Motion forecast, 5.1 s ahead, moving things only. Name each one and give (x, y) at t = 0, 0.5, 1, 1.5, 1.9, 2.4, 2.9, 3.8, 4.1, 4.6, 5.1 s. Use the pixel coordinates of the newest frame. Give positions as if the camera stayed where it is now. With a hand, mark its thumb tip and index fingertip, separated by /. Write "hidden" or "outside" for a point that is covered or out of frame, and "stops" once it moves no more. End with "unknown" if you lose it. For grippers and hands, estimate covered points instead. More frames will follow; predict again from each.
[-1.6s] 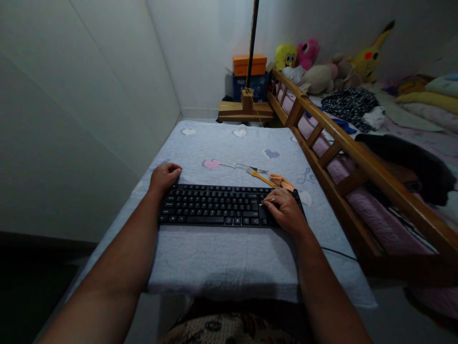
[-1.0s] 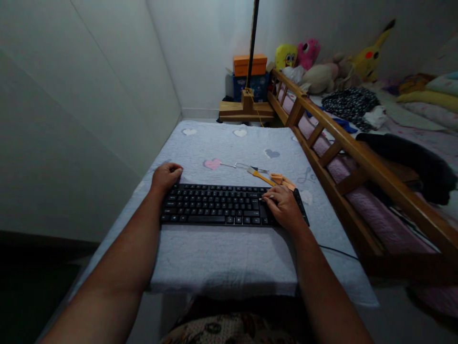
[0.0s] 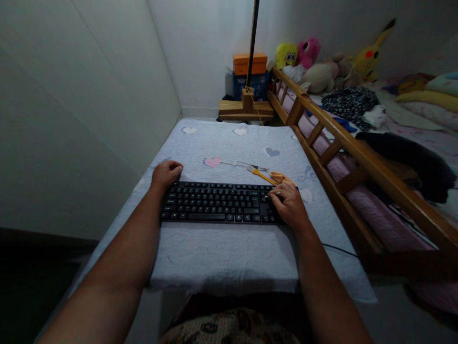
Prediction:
small thin cleaning swab: (270, 195) (272, 199) (273, 200) (273, 204) (272, 207) (272, 206) (273, 206) (273, 205) (276, 205) (275, 205) (278, 208)
right hand: (270, 194)/(267, 198) (271, 196)/(268, 203) (273, 197)/(270, 203) (272, 203)/(268, 208) (271, 205)/(268, 210) (270, 205)/(267, 210) (271, 203)/(268, 209) (272, 203)/(269, 209) (276, 202)/(273, 208) (274, 202)/(271, 209) (278, 204)/(276, 211)

